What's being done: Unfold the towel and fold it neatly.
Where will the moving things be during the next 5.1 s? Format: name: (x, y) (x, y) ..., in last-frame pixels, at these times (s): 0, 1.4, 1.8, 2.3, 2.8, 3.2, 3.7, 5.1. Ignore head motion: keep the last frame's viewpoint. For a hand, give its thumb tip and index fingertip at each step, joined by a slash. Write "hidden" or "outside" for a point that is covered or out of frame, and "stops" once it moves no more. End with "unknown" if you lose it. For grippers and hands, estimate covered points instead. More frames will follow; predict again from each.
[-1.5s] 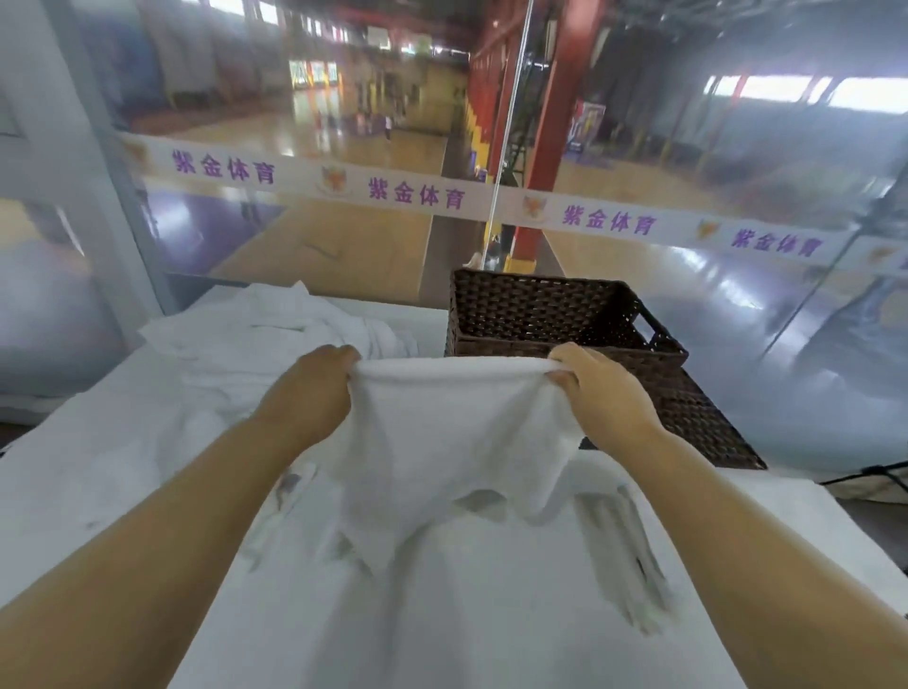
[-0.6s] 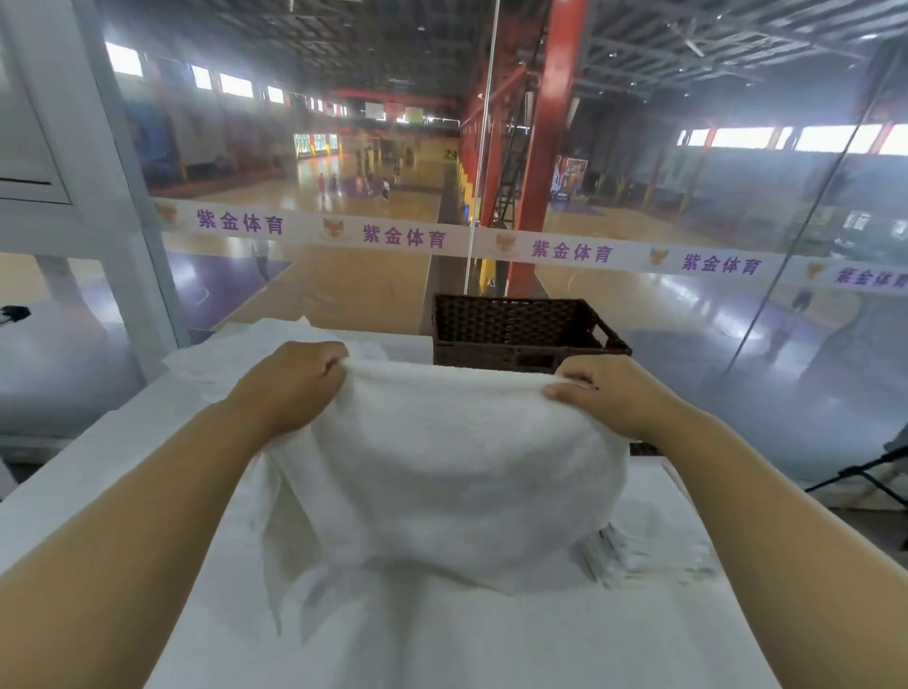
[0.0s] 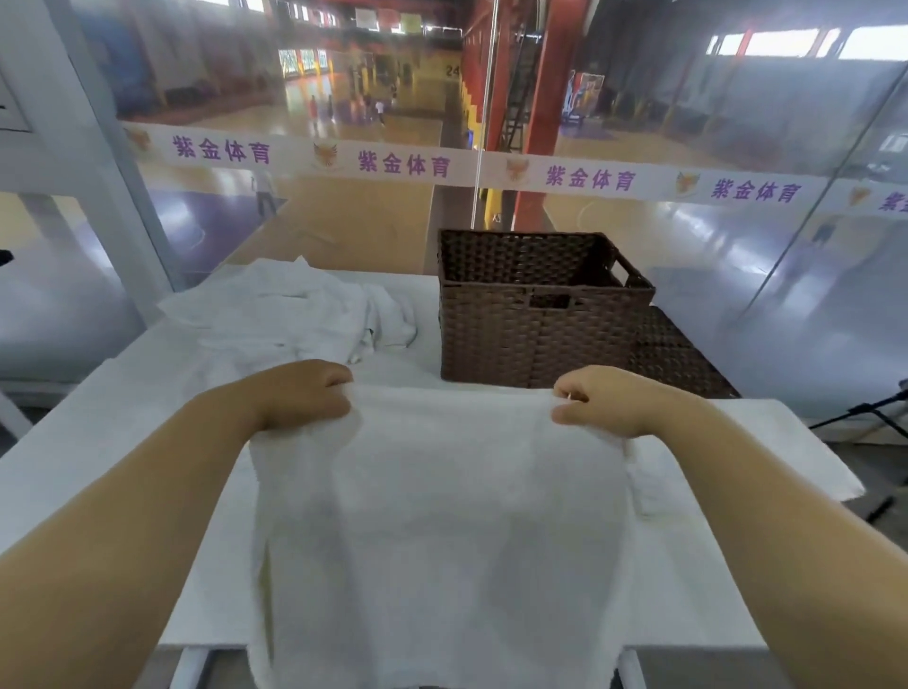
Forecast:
cream-edged white towel: (443, 533) (424, 478) (427, 475) (422, 476) (421, 484) (421, 483) (414, 479) (406, 484)
left hand: (348, 402)/(331, 407) (420, 445)/(424, 420) (422, 441)/(425, 418) (417, 445)/(422, 427) (432, 570)/(425, 531) (399, 603)/(410, 563) (406, 538)/(414, 523) (370, 502)/(385, 509)
right hand: (547, 410)/(566, 414) (497, 423)/(496, 450) (518, 421)/(523, 424) (518, 434)/(520, 432) (501, 540)/(502, 524) (498, 566)/(500, 528) (485, 567)/(514, 570) (503, 547)/(497, 530)

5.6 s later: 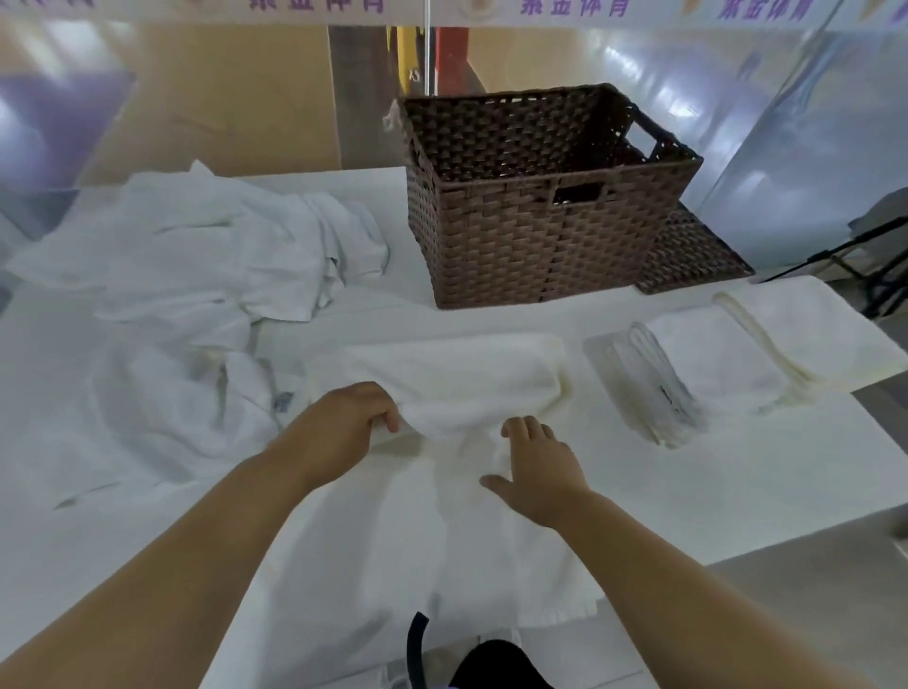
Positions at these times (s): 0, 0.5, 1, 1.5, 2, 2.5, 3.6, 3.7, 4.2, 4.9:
cream-edged white towel: (433, 440) (431, 438) (447, 414) (410, 501) (412, 490) (429, 492) (482, 438) (503, 427) (569, 595) (534, 262)
left hand: (357, 417)/(389, 426) (372, 406)/(414, 393) (283, 271)/(338, 271) (270, 545)/(324, 545) (316, 632)/(314, 622) outside/(355, 632) (326, 416)/(317, 394) (317, 359)/(293, 334) (256, 451)/(238, 420) (317, 228)/(323, 230)
right hand: (479, 473)/(503, 428) (499, 438)/(503, 413) (596, 312)/(591, 307) (556, 552)/(519, 548) (501, 618)/(502, 580) (552, 639)/(547, 598) (642, 356)/(646, 366) (684, 296)/(690, 310) (814, 386)/(859, 378) (753, 167)/(733, 186)

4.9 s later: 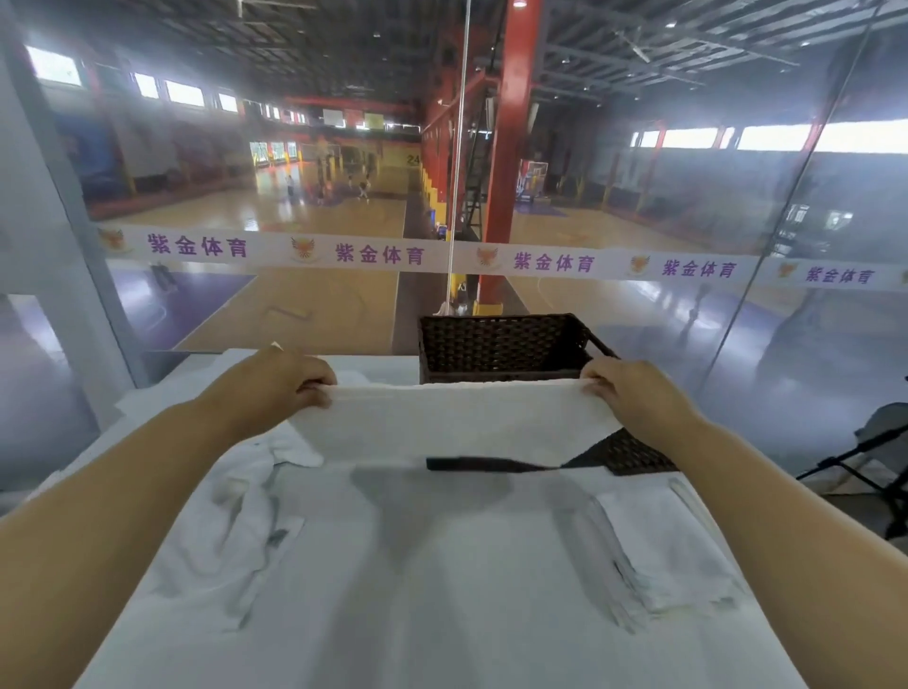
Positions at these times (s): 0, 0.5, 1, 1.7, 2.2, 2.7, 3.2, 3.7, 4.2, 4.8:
cream-edged white towel: (454, 423) (457, 669) (446, 646) (430, 634) (431, 632) (424, 614) (448, 594) (453, 602) (501, 633) (540, 657)
left hand: (326, 392)/(329, 394) outside (314, 605)/(333, 600) (347, 587)/(345, 594) (377, 599)/(394, 571) (378, 588)/(374, 589) (411, 577)/(394, 578) (412, 583)/(397, 578) (452, 617)/(440, 563) (463, 557)/(455, 547)
right hand: (596, 378)/(588, 388) (597, 656)/(585, 669) (552, 574)/(535, 576) (517, 561)/(519, 566) (493, 598)/(495, 581) (459, 589)/(441, 557) (492, 585)/(515, 558) (497, 586)/(514, 586) (535, 616)/(535, 552) (563, 557)/(568, 545)

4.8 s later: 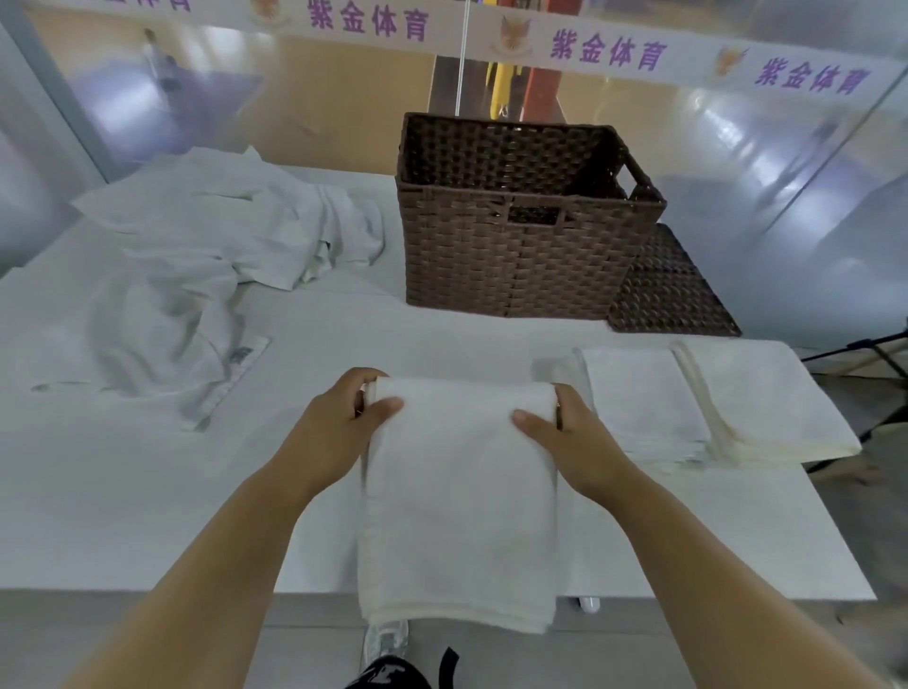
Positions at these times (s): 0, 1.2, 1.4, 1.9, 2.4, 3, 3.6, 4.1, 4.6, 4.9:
cream-edged white towel: (458, 500) (461, 471) (469, 422) (641, 365) (756, 397) (730, 381) stops
white towel with grey label: (156, 341) (156, 341) (156, 341) (156, 341) (156, 341) (156, 341) (156, 341) (156, 341) (186, 361) (201, 382)
left hand: (397, 395)/(392, 385) (425, 436)/(409, 429) (432, 391)/(415, 369) (622, 338)/(629, 328) (746, 373)/(738, 355) (685, 328)/(664, 322) (436, 354)/(419, 351) (213, 365)/(193, 341) (202, 426)/(211, 404) (209, 432)/(217, 406)
right hand: (511, 408)/(523, 396) (497, 471)/(517, 467) (509, 424)/(522, 415) (710, 355)/(710, 325) (838, 388)/(831, 363) (776, 333)/(767, 309) (544, 319)/(531, 300) (340, 326)/(342, 316) (287, 361)/(295, 350) (266, 390)/(265, 356)

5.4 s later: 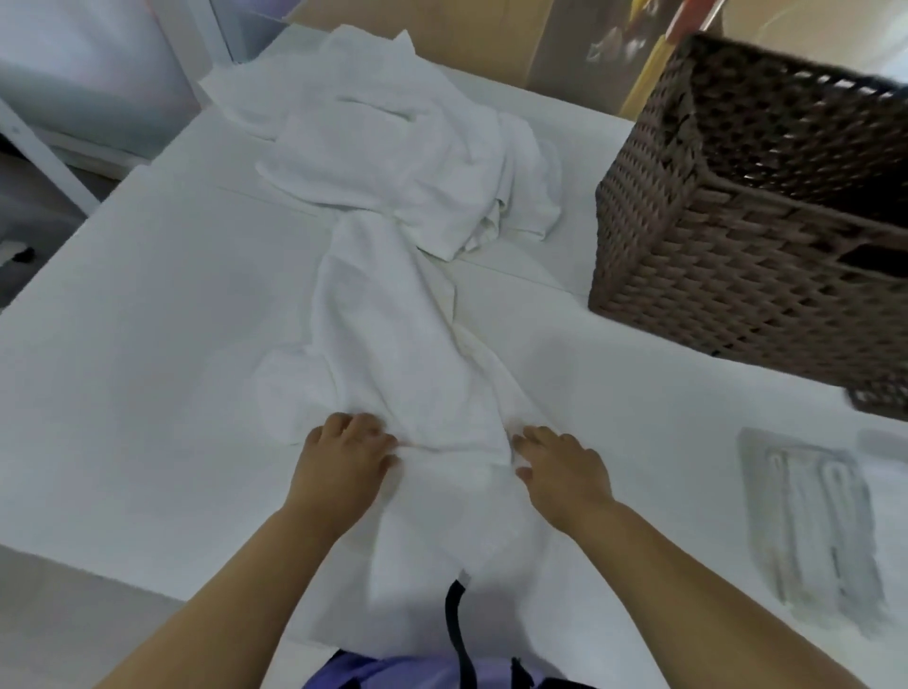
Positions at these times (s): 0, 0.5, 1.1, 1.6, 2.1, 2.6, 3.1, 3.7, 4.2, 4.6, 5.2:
white towel with grey label: (418, 405) (496, 444) (430, 418) (465, 428) (529, 457) (519, 451) (558, 461) (542, 505) (679, 673) (665, 654) outside
left hand: (380, 488)/(382, 466) (422, 393)/(423, 390) (306, 377)/(245, 333) (428, 464)/(408, 402) (451, 433)/(424, 407) (425, 398)/(424, 414) (383, 328)/(371, 362) (371, 504)/(390, 500) (261, 425)/(312, 487) (179, 415)/(228, 310) unknown
right hand: (518, 459)/(509, 433) (605, 517)/(611, 516) (523, 463)/(536, 439) (549, 462)/(563, 417) (621, 481)/(635, 480) (620, 465)/(631, 470) (750, 447)/(788, 429) (737, 588)/(734, 589) outside outside unknown

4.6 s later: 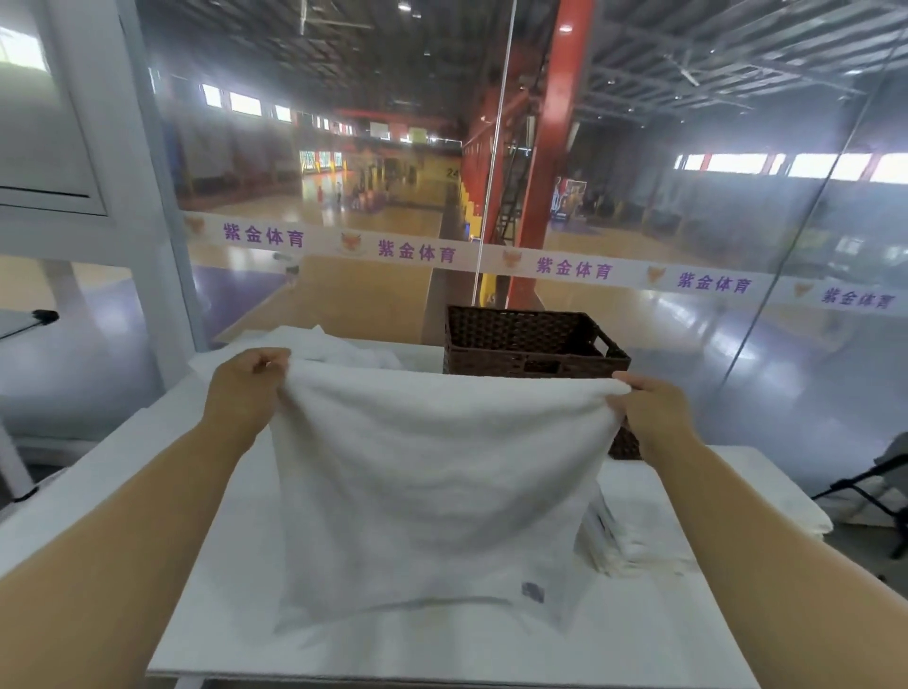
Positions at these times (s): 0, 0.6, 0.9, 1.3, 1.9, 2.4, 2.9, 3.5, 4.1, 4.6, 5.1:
white towel with grey label: (440, 483) (441, 493) (433, 567) (425, 576) (421, 554) (422, 532) (428, 517) (441, 532) (444, 531) (448, 524) (467, 426)
left hand: (284, 357)/(288, 348) (270, 377)/(257, 389) (269, 405)/(257, 407) (293, 479)/(286, 483) (344, 451)/(337, 438) (378, 517)/(374, 486) (384, 502)/(384, 473) (382, 628)/(384, 587) (378, 596)/(371, 599) (370, 588)/(384, 575) (368, 391)/(387, 391)
right hand: (610, 399)/(610, 377) (626, 395)/(642, 410) (617, 428)/(630, 439) (563, 482)/(574, 490) (529, 467)/(534, 456) (483, 542)/(496, 503) (489, 521)/(498, 490) (492, 604)/(492, 579) (503, 644)/(493, 613) (516, 557)/(511, 563) (556, 398)/(544, 393)

